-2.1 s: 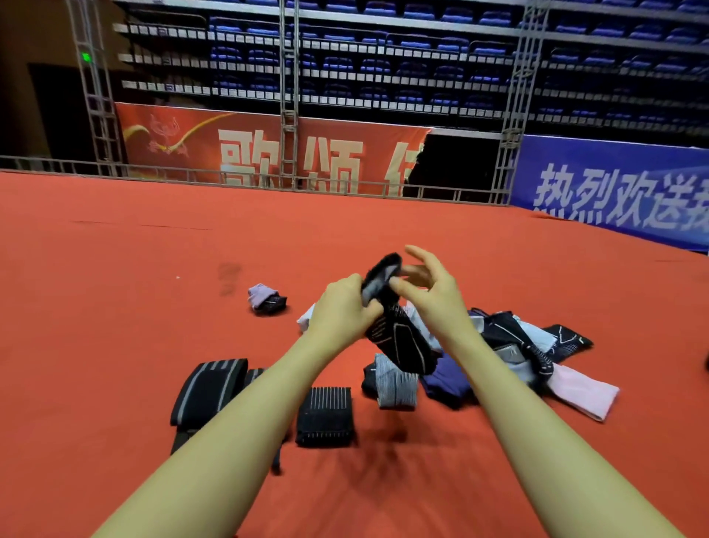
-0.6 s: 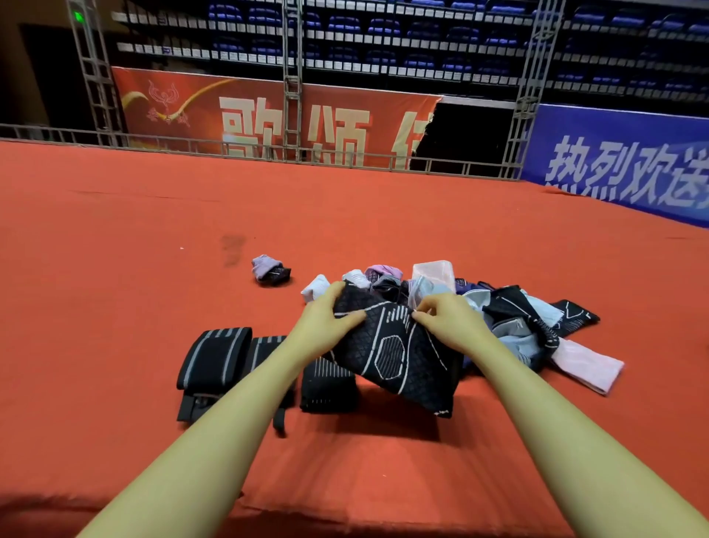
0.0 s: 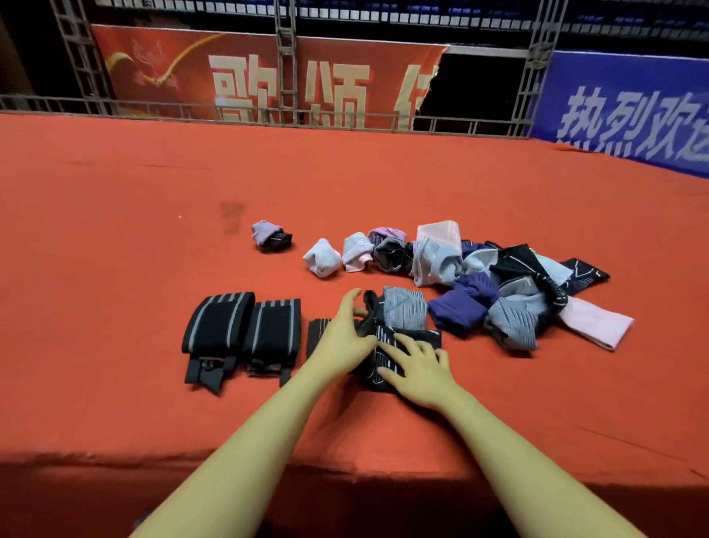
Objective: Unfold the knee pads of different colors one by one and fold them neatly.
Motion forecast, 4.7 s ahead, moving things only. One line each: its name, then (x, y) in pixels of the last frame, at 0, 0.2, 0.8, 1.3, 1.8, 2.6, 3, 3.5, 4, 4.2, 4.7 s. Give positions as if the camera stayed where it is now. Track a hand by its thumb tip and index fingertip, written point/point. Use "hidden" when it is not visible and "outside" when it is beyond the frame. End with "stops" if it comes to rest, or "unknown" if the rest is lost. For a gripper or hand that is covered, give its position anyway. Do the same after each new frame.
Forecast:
black knee pad with white lines: (388, 346) (411, 360) (429, 362) (411, 356) (399, 361) stops
black knee pad with gray lining: (403, 308) (403, 308) (403, 308) (403, 308) (400, 305) (413, 270) (400, 264) (398, 256) (393, 264) (396, 273) (396, 269)
left hand: (375, 336)/(363, 289) (415, 336)/(408, 348) (404, 371)/(412, 336) (387, 337)/(389, 321) (385, 348)/(376, 327) (375, 274)/(402, 249) (378, 242)/(390, 237) (378, 251)/(391, 244) (373, 228)/(364, 239) (380, 221)/(376, 229) (361, 251)/(370, 246)
right hand: (379, 367)/(379, 342) (428, 319)/(407, 340) (448, 361)/(462, 355) (419, 330)/(428, 336) (407, 313)/(421, 318) (426, 242)/(425, 242) (403, 242)/(424, 221) (413, 264)/(411, 249) (406, 248)/(401, 240) (412, 222)/(402, 232) (437, 226)/(435, 239)

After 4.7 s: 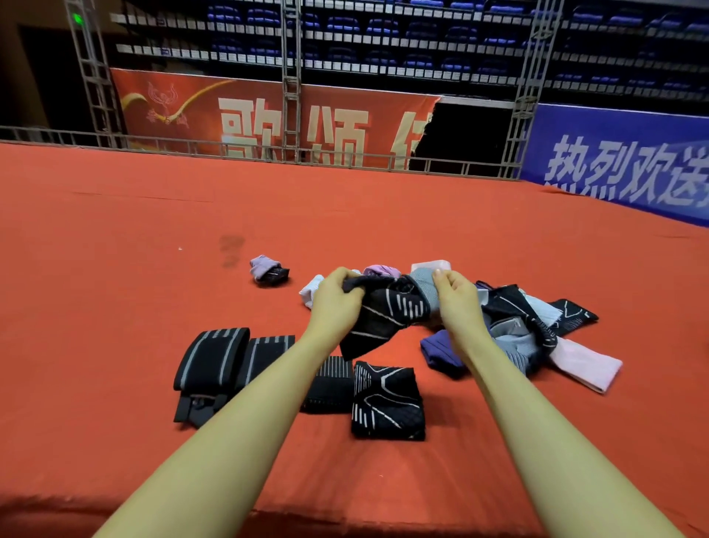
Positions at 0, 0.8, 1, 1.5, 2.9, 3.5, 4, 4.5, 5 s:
black knee pad with gray lining: (388, 311) (377, 306) (378, 309) (388, 327) (383, 318) (426, 303) (409, 318) (392, 363) (357, 387)
left hand: (355, 290)/(364, 286) (344, 274)/(323, 278) (347, 289)/(336, 268) (379, 277)/(398, 264) (359, 280)/(367, 272) (424, 297)/(408, 252) (399, 259)/(396, 270) (346, 312)/(350, 292) (336, 350)/(348, 316)
right hand: (428, 268)/(425, 281) (424, 287)/(427, 285) (410, 273)/(405, 284) (429, 263)/(411, 275) (414, 288)/(400, 277) (423, 234)/(418, 244) (423, 300)/(411, 296) (387, 305)/(384, 313) (358, 387)/(356, 370)

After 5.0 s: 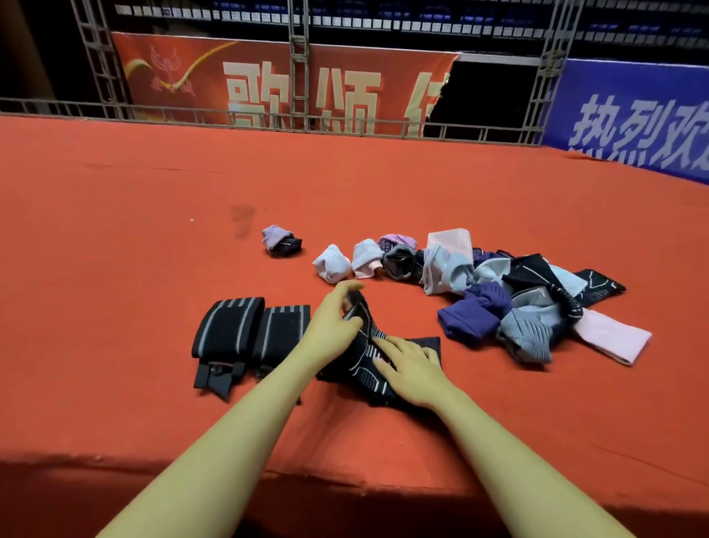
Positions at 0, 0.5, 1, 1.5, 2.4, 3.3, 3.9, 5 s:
black knee pad with gray lining: (374, 357) (412, 357) (424, 362) (415, 365) (416, 359) (413, 365) stops
dark purple knee pad: (465, 321) (465, 321) (465, 321) (465, 321) (465, 321) (465, 321) (462, 315) (428, 256)
left hand: (353, 320)/(364, 286) (382, 349)/(392, 331) (410, 364)/(407, 347) (410, 368)/(402, 362) (396, 350)/(393, 327) (398, 364)/(391, 335) (427, 319)/(432, 311) (419, 277)/(411, 258)
right hand: (375, 357)/(372, 340) (423, 346)/(422, 341) (422, 360)/(444, 340) (426, 377)/(442, 385) (431, 349)/(440, 360) (413, 360)/(411, 336) (462, 344)/(472, 313) (431, 261)/(435, 230)

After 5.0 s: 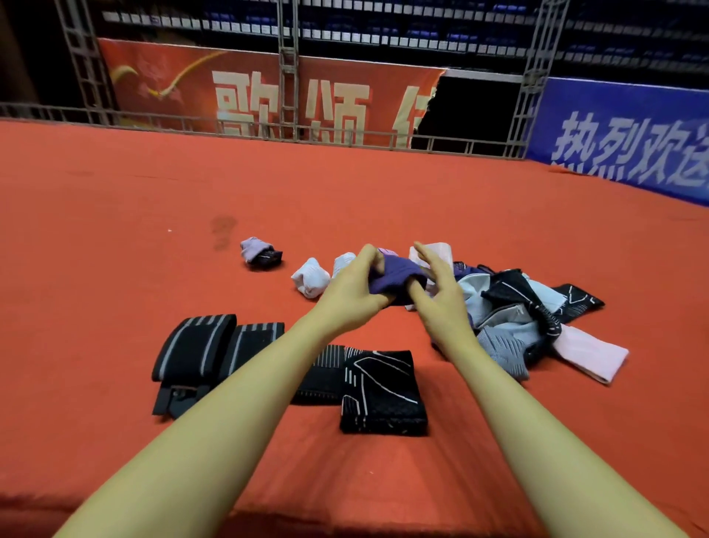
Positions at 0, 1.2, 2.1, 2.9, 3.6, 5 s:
dark purple knee pad: (395, 277) (363, 287) (369, 296) (379, 296) (376, 310) (385, 295)
left hand: (392, 296)/(383, 276) (335, 263)/(330, 257) (343, 293)/(352, 274) (374, 307)/(358, 294) (343, 270)/(339, 260) (354, 265)/(353, 252)
right hand: (404, 279)/(409, 246) (372, 288)/(390, 282) (367, 332)/(368, 286) (396, 293)/(408, 285) (401, 300)/(409, 289) (406, 276)/(412, 273)

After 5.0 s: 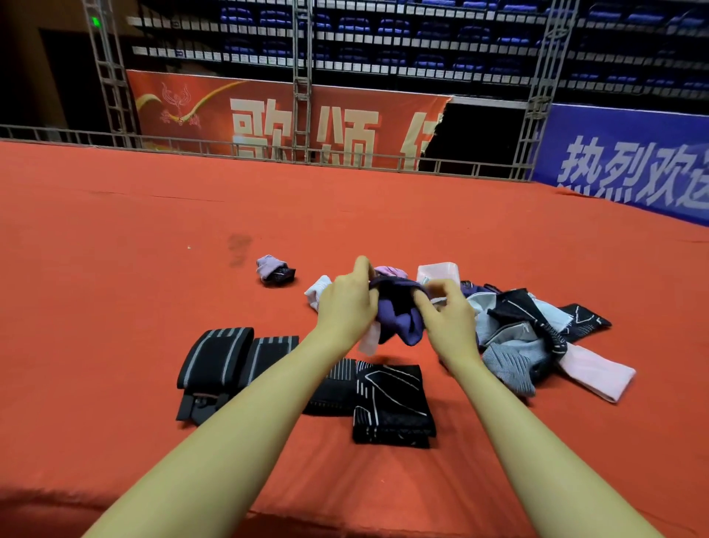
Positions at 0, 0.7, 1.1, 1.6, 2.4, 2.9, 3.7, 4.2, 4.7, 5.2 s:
dark purple knee pad: (397, 311) (374, 332) (384, 326) (388, 328) (421, 343) (401, 351) (362, 369) (359, 379) (361, 379) (353, 372)
left hand: (368, 282)/(367, 270) (345, 274)/(339, 264) (355, 280)/(372, 278) (375, 283)/(361, 285) (395, 293)/(372, 308) (377, 295)/(374, 309) (318, 313)/(313, 326) (311, 358)/(304, 336) (309, 333)/(315, 301) (346, 343)/(355, 310)
right hand: (416, 293)/(421, 291) (419, 295)/(431, 295) (429, 286)/(436, 286) (414, 281)/(412, 271) (415, 270)/(410, 271) (402, 287)/(398, 281) (394, 326)/(382, 320) (402, 368)/(418, 366) (410, 351)/(420, 346) (362, 376)/(359, 371)

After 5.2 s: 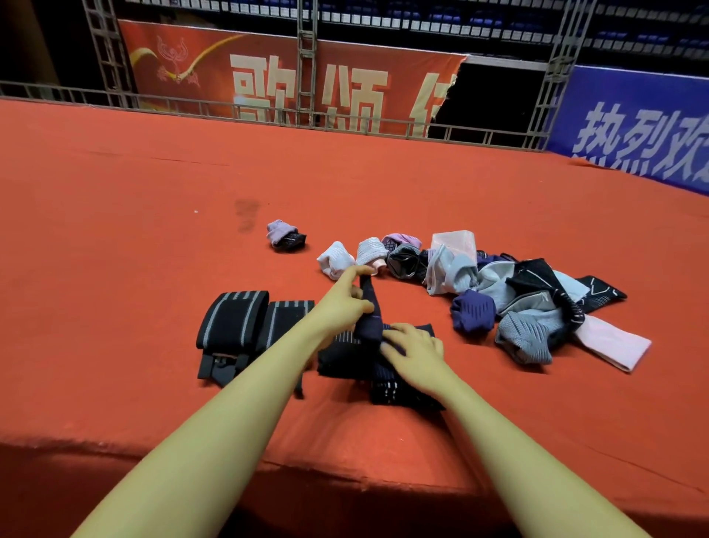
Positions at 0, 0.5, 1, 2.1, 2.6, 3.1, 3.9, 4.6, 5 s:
dark purple knee pad: (374, 335) (412, 340) (415, 355) stops
dark purple knee pad: (473, 312) (473, 312) (473, 312) (478, 288) (434, 267) (411, 268) (414, 272) (419, 258) (415, 278)
left hand: (367, 307)/(375, 274) (383, 325)/(384, 301) (399, 360)/(395, 331) (456, 314)/(458, 278) (411, 276)/(419, 246) (372, 264)/(396, 259) (400, 214)/(382, 237) (351, 242)/(354, 232) (387, 250)/(382, 245)
right hand: (382, 340)/(377, 335) (436, 326)/(434, 334) (416, 350)/(416, 328) (465, 295)/(475, 297) (438, 269)/(434, 262) (420, 271)/(420, 262) (426, 258)/(427, 253) (447, 247)/(441, 246) (437, 261)/(423, 246)

